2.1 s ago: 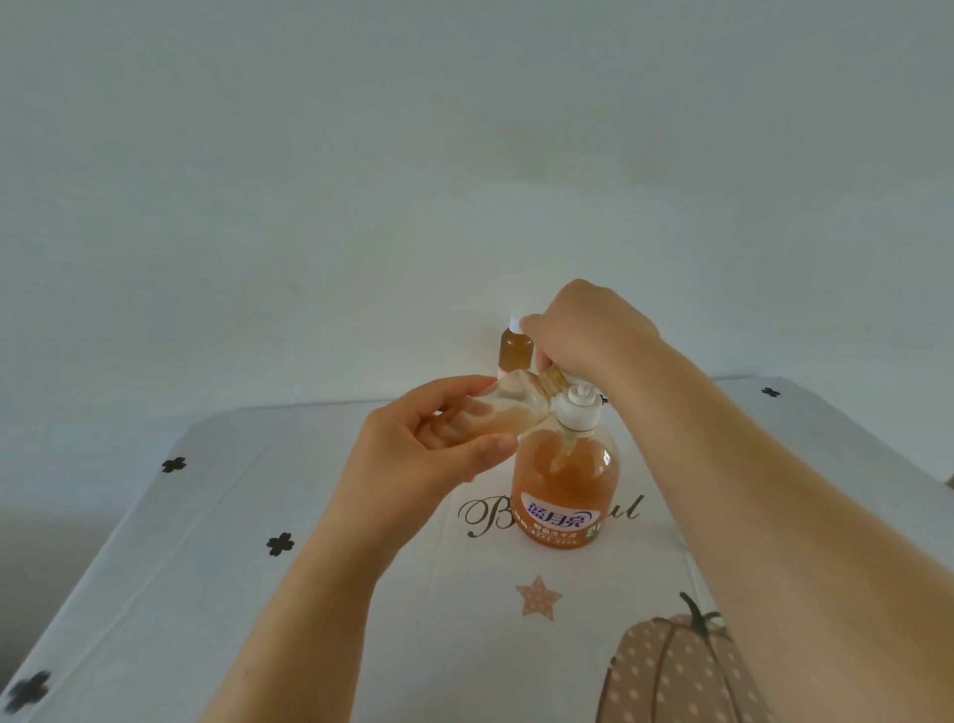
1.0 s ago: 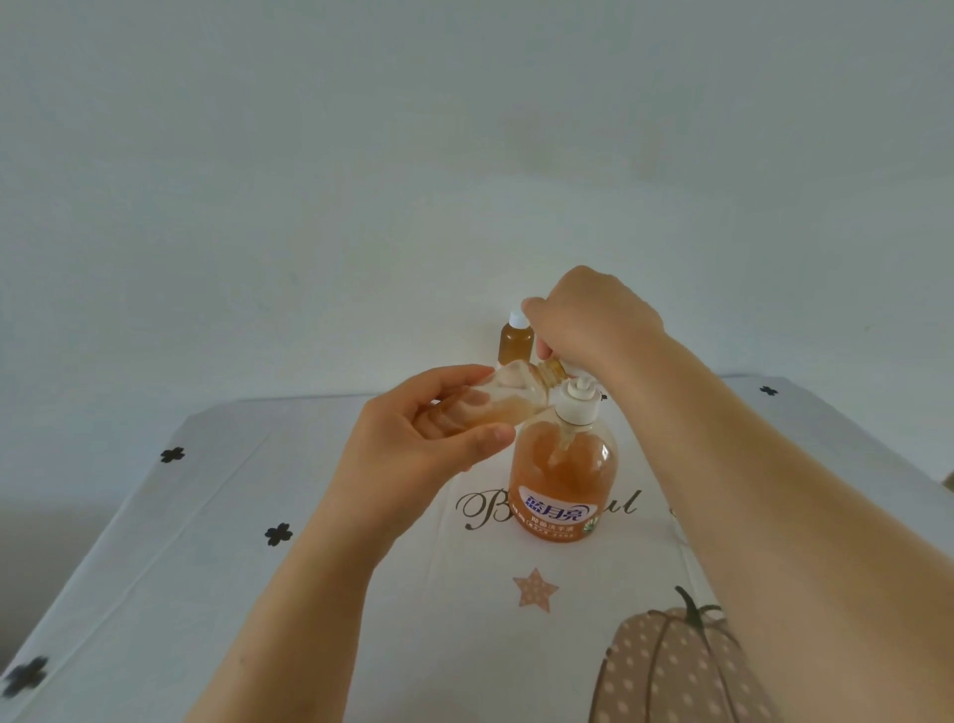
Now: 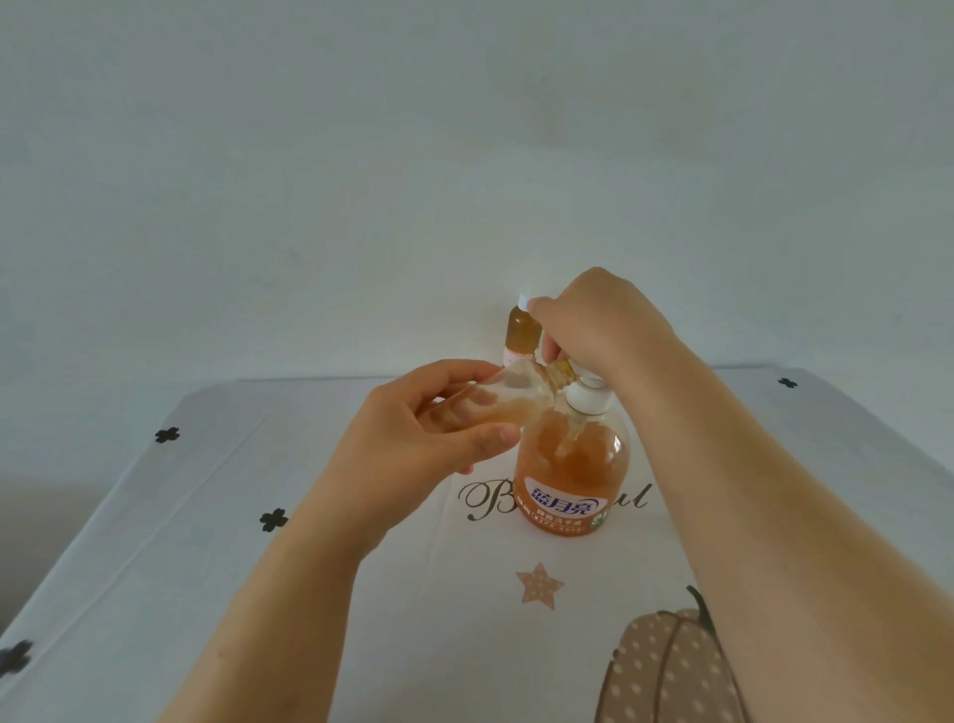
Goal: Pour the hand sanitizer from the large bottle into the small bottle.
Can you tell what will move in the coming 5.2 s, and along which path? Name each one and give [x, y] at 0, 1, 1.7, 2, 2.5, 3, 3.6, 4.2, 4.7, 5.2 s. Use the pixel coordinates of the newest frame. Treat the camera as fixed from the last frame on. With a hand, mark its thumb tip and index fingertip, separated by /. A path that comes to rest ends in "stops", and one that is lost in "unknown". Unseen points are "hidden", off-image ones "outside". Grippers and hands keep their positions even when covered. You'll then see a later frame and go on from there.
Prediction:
right hand: [539, 313]/[540, 352] [544, 306]/[545, 351] [559, 297]/[556, 328] [546, 309]/[546, 349] [536, 306]/[542, 354] [548, 294]/[552, 335] [535, 308]/[540, 353] [550, 297]/[550, 342] [539, 309]/[542, 352] [540, 319]/[544, 361]

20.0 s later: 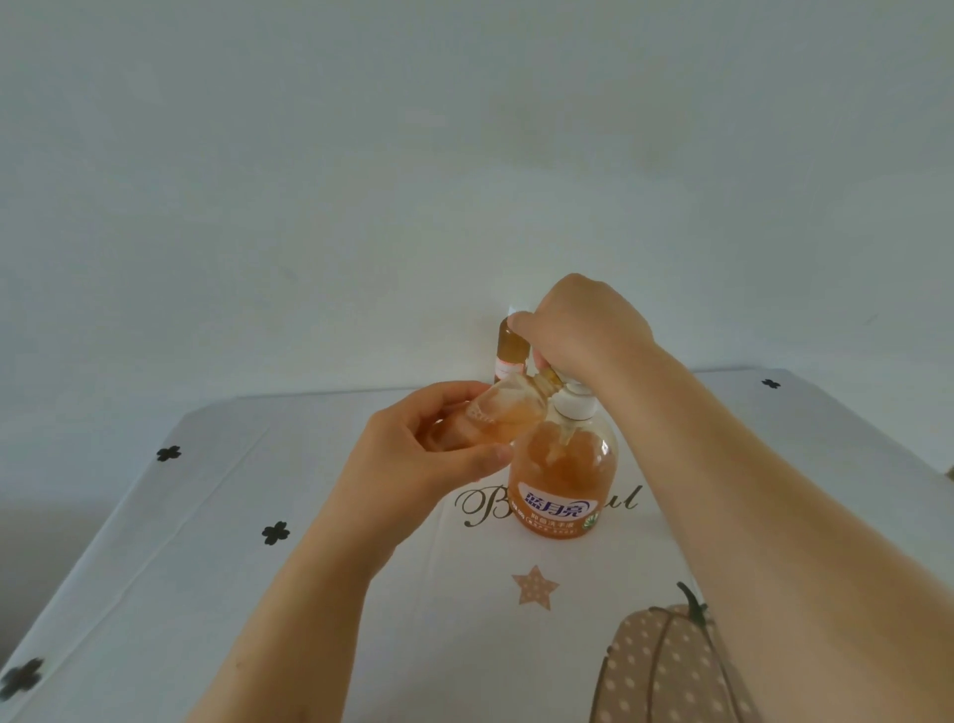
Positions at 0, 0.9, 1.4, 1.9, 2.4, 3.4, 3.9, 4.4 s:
right hand: [524, 318]/[540, 352] [524, 323]/[537, 359] [529, 296]/[540, 337] [516, 324]/[531, 367] [523, 317]/[530, 360] [520, 316]/[536, 363] [528, 314]/[537, 358] [520, 318]/[528, 363]

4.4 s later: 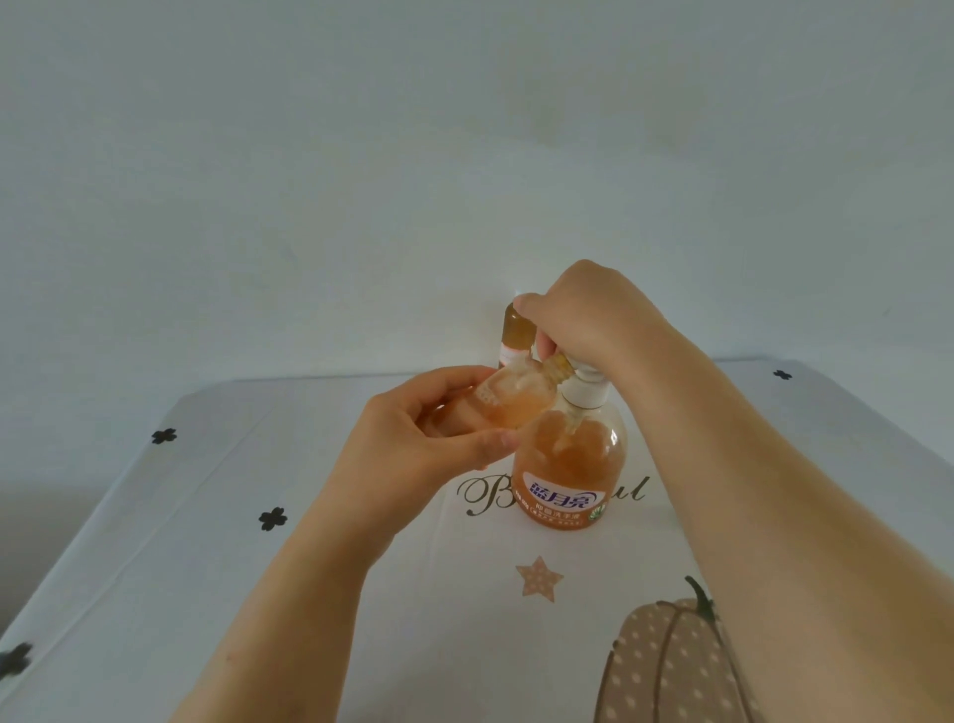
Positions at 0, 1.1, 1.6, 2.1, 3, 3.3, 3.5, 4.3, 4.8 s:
right hand: [528, 301]/[536, 348] [536, 297]/[541, 330] [537, 307]/[542, 341] [533, 293]/[542, 330] [532, 307]/[541, 344] [529, 296]/[542, 343] [526, 269]/[547, 329] [535, 297]/[540, 343] [532, 285]/[547, 324]

